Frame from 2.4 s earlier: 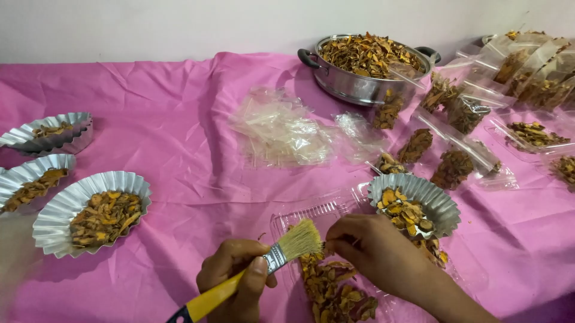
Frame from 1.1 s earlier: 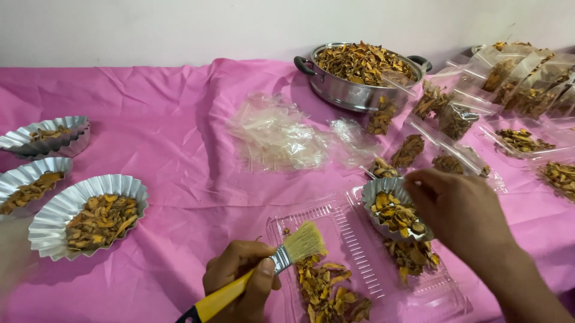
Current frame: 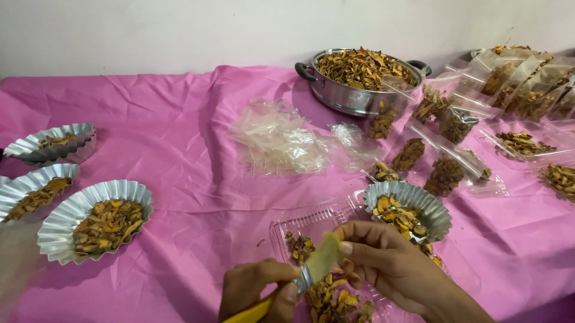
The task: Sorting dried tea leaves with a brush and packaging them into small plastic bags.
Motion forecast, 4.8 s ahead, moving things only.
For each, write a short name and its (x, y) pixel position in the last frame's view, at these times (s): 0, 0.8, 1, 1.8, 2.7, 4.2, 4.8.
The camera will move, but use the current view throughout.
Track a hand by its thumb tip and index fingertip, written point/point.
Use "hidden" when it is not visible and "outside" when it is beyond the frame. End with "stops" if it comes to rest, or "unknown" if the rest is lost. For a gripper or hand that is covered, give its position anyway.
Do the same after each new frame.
yellow-handled paintbrush: (283, 293) (290, 292) (263, 277) (257, 269) (279, 278) (269, 287) (278, 293)
narrow orange dried slice: hidden hidden hidden hidden hidden (331, 258) (333, 243)
left hand: (292, 282)/(302, 281) (305, 283)/(310, 275) (274, 263)/(277, 255) (268, 258)/(270, 246) (291, 268)/(297, 257) (275, 276)/(282, 270) (283, 283)/(291, 284)
right hand: (339, 249)/(330, 249) (341, 262)/(336, 261) (409, 219)/(404, 212) (314, 246)/(328, 257) (334, 229)/(331, 245) (339, 260)/(334, 262) (335, 247)/(331, 259)

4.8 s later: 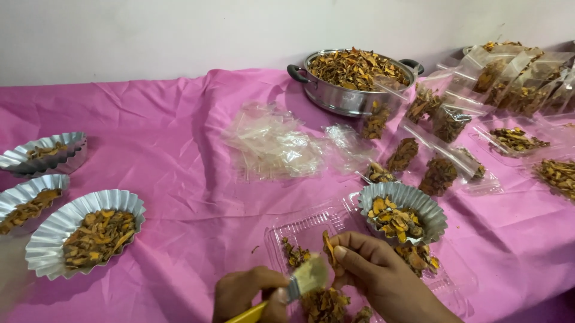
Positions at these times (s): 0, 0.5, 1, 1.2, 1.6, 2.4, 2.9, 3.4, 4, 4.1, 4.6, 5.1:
yellow-handled paintbrush: (274, 301) (262, 289) (251, 286) (251, 287) (251, 289) (275, 311) (288, 299) (263, 292) (248, 287) (249, 287) (253, 299) (279, 302)
left hand: (278, 290)/(288, 290) (268, 280)/(276, 271) (255, 278)/(262, 267) (257, 277)/(263, 268) (261, 277)/(267, 267) (285, 297)/(296, 298) (302, 292)/(309, 293) (277, 280)/(286, 270) (267, 271)/(269, 263) (267, 273)/(269, 263) (266, 285)/(272, 281) (293, 293)/(300, 286)
right hand: (332, 250)/(328, 262) (410, 208)/(405, 206) (348, 296)/(341, 293) (342, 302)/(330, 298) (336, 299)/(338, 293) (351, 263)/(342, 262) (345, 258)/(335, 255) (346, 266)/(337, 260) (385, 269)/(387, 285) outside/(359, 319) (350, 287)/(341, 280) (341, 269)/(326, 267)

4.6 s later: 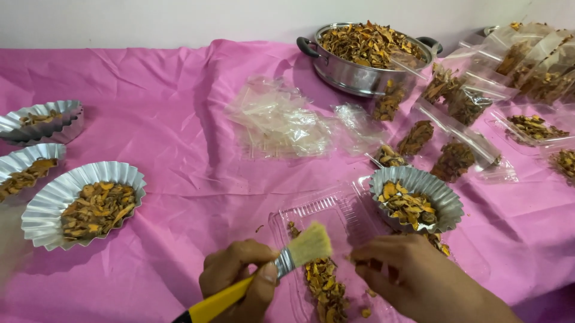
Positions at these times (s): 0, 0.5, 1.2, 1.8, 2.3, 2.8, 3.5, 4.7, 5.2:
yellow-handled paintbrush: (257, 280) (285, 285) (297, 285) (254, 273) (262, 273) (264, 277) (292, 286) (255, 272) (254, 274)
left hand: (271, 267)/(276, 262) (300, 276)/(307, 269) (303, 274)/(311, 275) (267, 259)/(269, 251) (272, 265)/(274, 256) (272, 270)/(276, 264) (302, 281)/(307, 276) (264, 262)/(267, 253) (264, 263)/(267, 254)
right hand: (355, 270)/(346, 263) (347, 252)/(331, 250) (371, 243)/(357, 237) (392, 232)/(392, 222) (345, 285)/(327, 278) (336, 277)/(332, 275) (347, 254)/(342, 252) (340, 298)/(319, 282) (335, 310)/(308, 269)

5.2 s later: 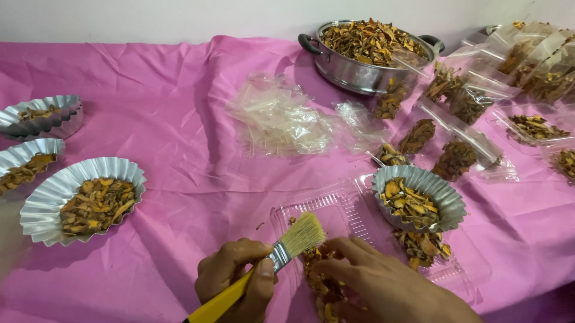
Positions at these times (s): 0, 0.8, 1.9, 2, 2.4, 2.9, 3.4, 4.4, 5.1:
yellow-handled paintbrush: (257, 273) (258, 275) (265, 300) (263, 297) (249, 277) (244, 271) (249, 277) (287, 302) (253, 278)
left hand: (267, 262)/(270, 253) (269, 265)/(272, 256) (281, 285)/(290, 290) (281, 282)/(293, 276) (261, 263)/(268, 255) (256, 257)/(261, 247) (255, 264)/(263, 256) (303, 283)/(308, 287) (272, 260)/(279, 256)
right hand: (336, 309)/(309, 268) (339, 278)/(335, 280) (356, 261)/(350, 268) (358, 263)/(353, 273) (422, 200)/(419, 183) (335, 282)/(329, 289) (327, 288)/(324, 283) (364, 287)/(355, 265) (438, 200)/(432, 191)

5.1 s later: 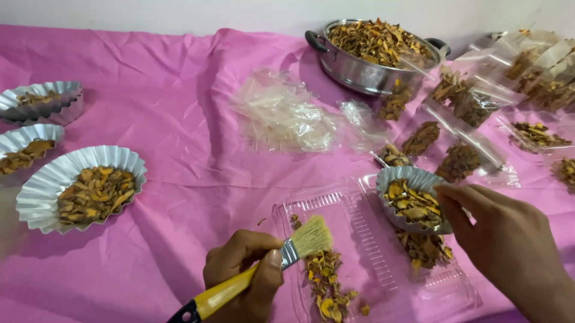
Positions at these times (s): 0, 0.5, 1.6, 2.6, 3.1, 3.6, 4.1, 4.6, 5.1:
yellow-handled paintbrush: (257, 272) (260, 270) (259, 273) (310, 287) (277, 287) (248, 270) (252, 271) (314, 293) (251, 283)
left hand: (277, 254)/(283, 251) (276, 254)/(283, 251) (275, 254)/(282, 251) (316, 278)/(320, 281) (300, 274)/(310, 272) (268, 250)/(273, 246) (271, 253)/(276, 247) (320, 286)/(321, 298) (272, 267)/(280, 265)
right hand: (441, 202)/(436, 192) (325, 303)/(323, 298) (337, 302)/(326, 297) (353, 248)/(343, 247) (363, 265)/(361, 253) (434, 195)/(429, 180) (328, 308)/(334, 306) (350, 265)/(366, 288) (429, 211)/(422, 201)

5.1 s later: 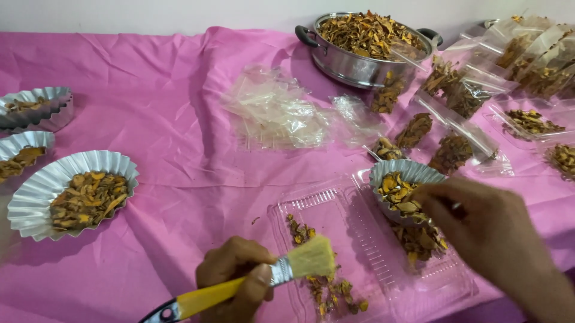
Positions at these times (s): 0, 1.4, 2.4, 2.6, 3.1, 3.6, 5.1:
yellow-handled paintbrush: (244, 284) (247, 258) (249, 257) (248, 258) (254, 248) (265, 255) (252, 282)
pinch of small dried bits: (301, 231) hidden (342, 237) hidden hidden hidden hidden
left hand: (265, 267)/(273, 265) (269, 240)/(268, 226) (268, 240)/(267, 224) (269, 240)/(268, 224) (275, 229)/(274, 217) (283, 233)/(284, 236) (280, 266)/(279, 278)
right hand: (423, 205)/(416, 195) (322, 287)/(295, 243) (344, 230)/(334, 233) (405, 185)/(400, 180) (360, 290)/(353, 282) (351, 300)/(339, 289) (334, 296)/(329, 286)

